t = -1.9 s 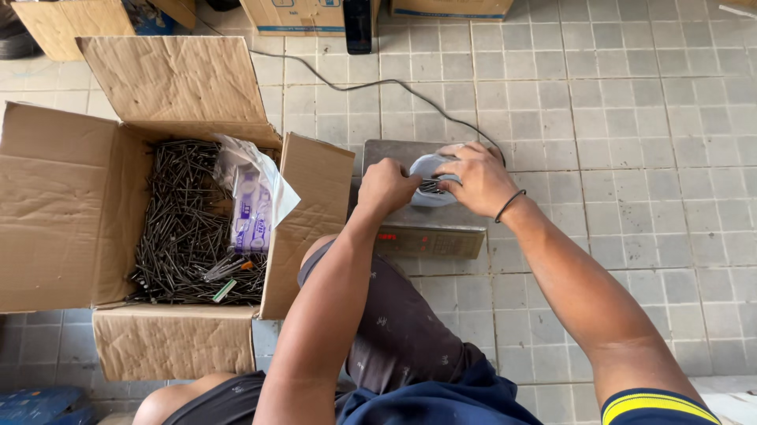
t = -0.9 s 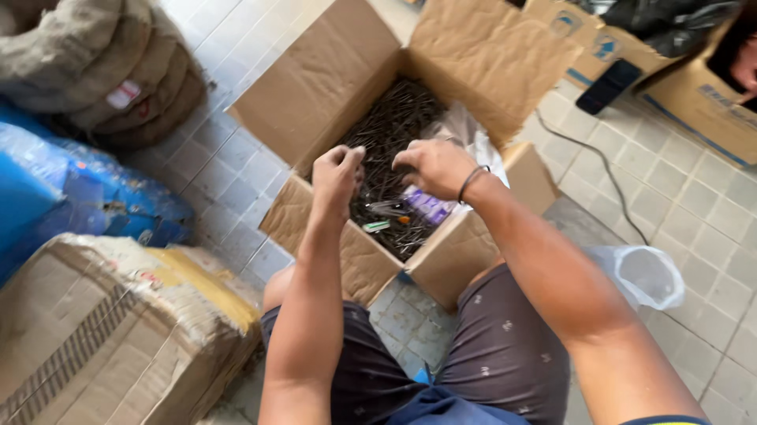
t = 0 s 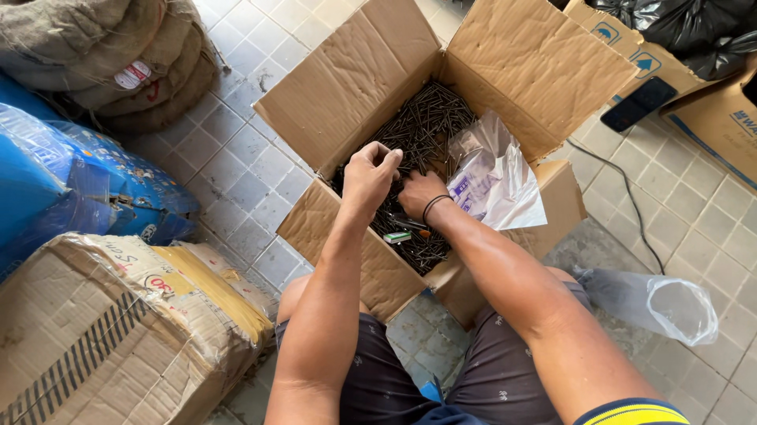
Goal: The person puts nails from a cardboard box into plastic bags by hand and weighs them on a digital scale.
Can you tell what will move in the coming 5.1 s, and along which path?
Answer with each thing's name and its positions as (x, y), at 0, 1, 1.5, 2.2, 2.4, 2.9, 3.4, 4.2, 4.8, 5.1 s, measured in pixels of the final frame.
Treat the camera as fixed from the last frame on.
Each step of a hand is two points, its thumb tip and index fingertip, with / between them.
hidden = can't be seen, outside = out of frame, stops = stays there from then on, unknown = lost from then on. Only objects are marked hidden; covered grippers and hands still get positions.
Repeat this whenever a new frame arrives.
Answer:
bunch of steel nails: hidden (411, 171) (416, 163) (489, 156) (594, 201) (675, 283) (645, 289) (647, 297) (641, 297) (646, 301)
left hand: (400, 156)/(399, 168) (412, 146)/(425, 160) (412, 148)/(412, 168) (480, 152)/(462, 172) (595, 189)/(565, 201) (661, 270)/(644, 263) (633, 291)/(607, 288) (648, 306)/(610, 289) (638, 302)/(606, 288) (640, 304)/(607, 289)
right hand: (401, 202)/(404, 204) (415, 181)/(407, 183) (417, 174)/(419, 171) (495, 178)/(497, 185) (586, 215)/(594, 220) (664, 310)/(672, 309) (646, 308)/(652, 307) (644, 306)/(651, 308) (642, 301)/(655, 299) (654, 302)/(658, 301)

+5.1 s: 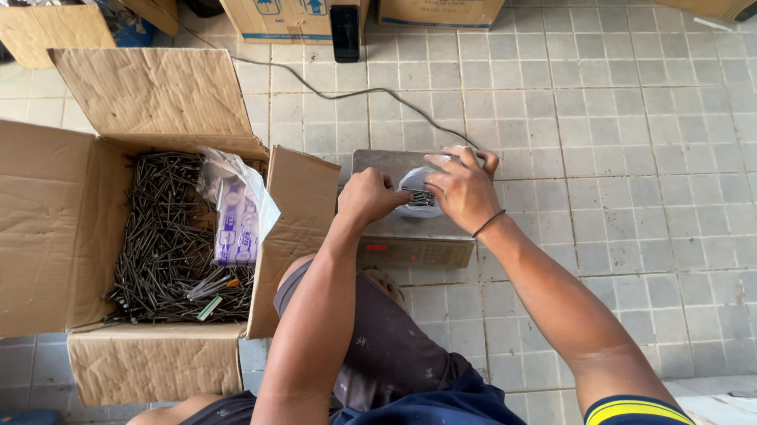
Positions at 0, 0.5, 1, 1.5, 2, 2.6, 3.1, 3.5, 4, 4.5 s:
few steel nails: hidden hidden hidden hidden hidden (163, 260) (195, 214) (240, 190) (397, 160) (352, 159)
left hand: (413, 206)/(390, 211) (408, 203)/(385, 209) (298, 164)/(293, 177) (119, 296)/(129, 301) (146, 268)/(155, 272) (136, 264)/(133, 255) (174, 214)/(201, 211) (245, 197)/(256, 201) (380, 157)/(383, 159) (336, 152)/(340, 156)
right hand: (428, 193)/(430, 189) (418, 182)/(420, 181) (327, 202)/(329, 197) (185, 263)/(187, 266) (211, 264)/(222, 264) (173, 274)/(164, 269) (221, 219)/(213, 220) (257, 202)/(252, 197) (416, 174)/(414, 164) (429, 196)/(430, 191)

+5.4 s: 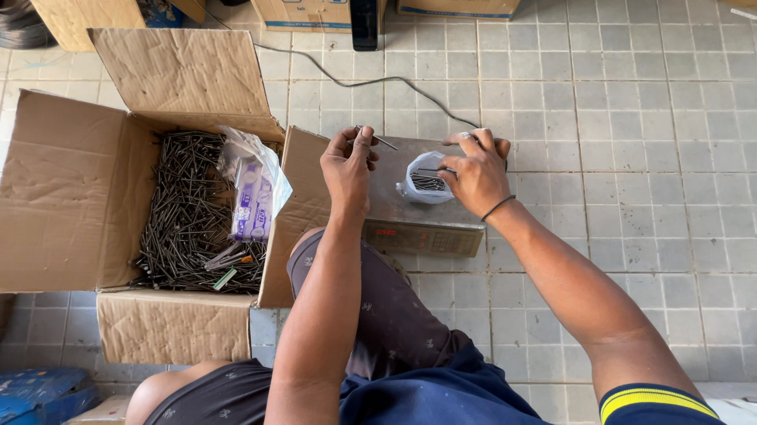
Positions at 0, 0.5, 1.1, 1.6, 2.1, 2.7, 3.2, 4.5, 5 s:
clear plastic bag of nails: (427, 179) (427, 179) (427, 179) (427, 179) (427, 180) (434, 176) (323, 133) (181, 237) (202, 233)
few steel nails: (378, 138) (380, 141) (379, 141) (342, 132) hidden hidden hidden hidden hidden
left hand: (370, 131)/(371, 139) (373, 133)/(374, 141) (370, 134)/(371, 142) (324, 128)/(332, 134) (177, 172)/(133, 199) (409, 189)/(408, 193) (281, 135)/(264, 148) (170, 233)/(168, 247) (181, 229)/(178, 244)
right hand: (441, 181)/(445, 179) (438, 182)/(442, 173) (435, 170)/(438, 167) (441, 171)/(448, 151) (442, 182)/(460, 162) (461, 164)/(466, 160) (381, 81)/(374, 76) (202, 224)/(206, 229) (229, 230)/(243, 214)

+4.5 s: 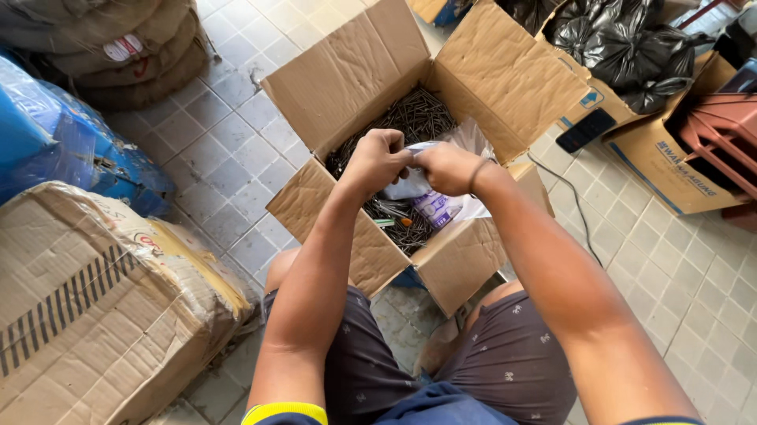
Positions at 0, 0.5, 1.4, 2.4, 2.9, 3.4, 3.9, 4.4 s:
clear plastic bag of nails: (410, 172) (411, 180) (414, 162) (440, 147) (441, 155) (465, 131) (461, 127) (463, 155)
left hand: (411, 165)/(404, 173) (419, 169)/(407, 176) (404, 157)/(395, 165) (454, 198)/(444, 177) (458, 205)/(441, 183) (474, 188)/(467, 158) (469, 189)/(460, 167) (476, 196)/(467, 181)
right hand: (425, 175)/(414, 179) (412, 191)/(425, 188) (446, 150)/(430, 154) (441, 154)/(447, 157) (450, 153)/(455, 157) (484, 127)/(483, 140) (470, 182)/(491, 119) (451, 169)/(465, 167)

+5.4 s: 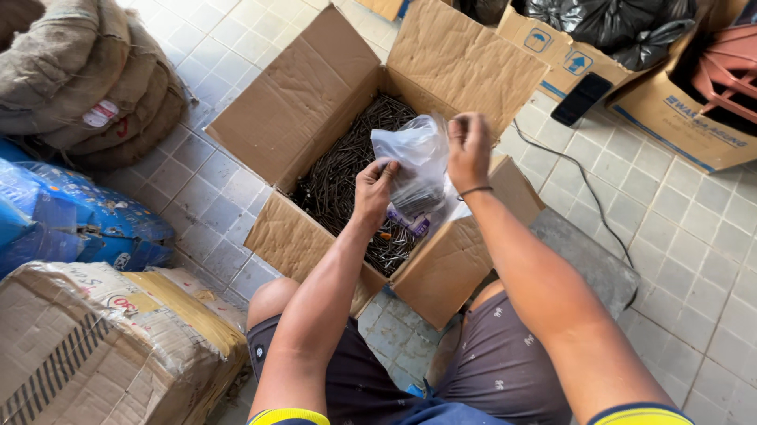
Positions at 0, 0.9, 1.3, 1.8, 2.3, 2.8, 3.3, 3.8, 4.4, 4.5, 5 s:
clear plastic bag of nails: (414, 165) (403, 173) (407, 173) (406, 166) (414, 175) (409, 191) (416, 188) (416, 199) (407, 196) stops
left hand: (401, 154)/(408, 164) (406, 150)/(408, 159) (397, 155)/(371, 143) (419, 169)/(418, 161) (417, 164)/(426, 165) (410, 151)/(417, 155) (432, 198)/(419, 178) (417, 191)/(417, 196) (405, 193)/(413, 174) (405, 193)/(410, 181) (410, 192)/(413, 198)
right hand: (451, 117)/(452, 116) (395, 182)/(400, 155) (407, 174)/(412, 181) (410, 168)/(413, 174) (411, 199)/(397, 166) (410, 169)/(409, 175) (419, 166)/(417, 177) (413, 211)/(404, 187) (399, 192)/(405, 190) (399, 190)/(407, 192) (396, 207)/(399, 186)

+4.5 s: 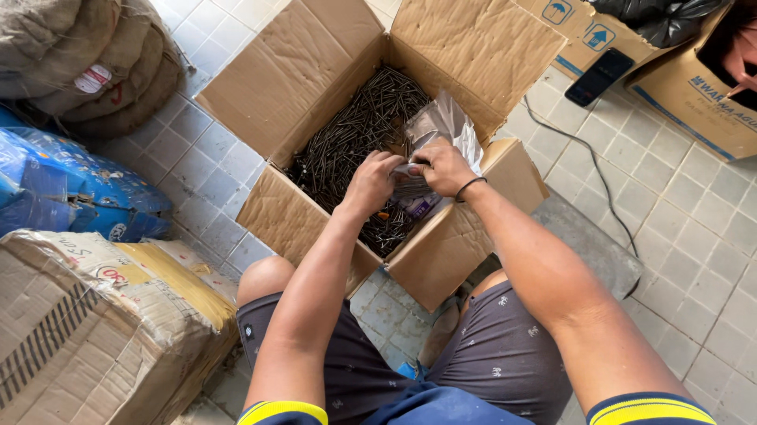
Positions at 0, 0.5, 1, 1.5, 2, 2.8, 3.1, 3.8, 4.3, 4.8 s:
clear plastic bag of nails: (408, 179) (408, 184) (405, 189) (416, 186) (415, 185) (416, 189) (414, 194) (368, 143) (362, 141) (382, 153)
small metal stapler with orange tip: (368, 208) (368, 208) (368, 208) (368, 208) (368, 208) (368, 208) (368, 208) (368, 208) (369, 194) (421, 155)
left hand: (406, 175)/(412, 163) (411, 174)/(414, 181) (414, 178)/(410, 178) (409, 182)/(414, 182) (414, 179)/(409, 180) (421, 183)/(420, 178) (421, 191)/(418, 185) (355, 135)/(356, 132) (352, 128)/(351, 127) (371, 141)/(372, 140)
right hand: (400, 172)/(408, 174) (396, 190)/(400, 167) (405, 190)/(407, 178) (411, 183)/(418, 177) (412, 184)/(413, 170) (408, 182)/(419, 172) (406, 189)/(408, 179) (374, 225)/(377, 208) (381, 222)/(370, 183) (429, 163)/(420, 148)

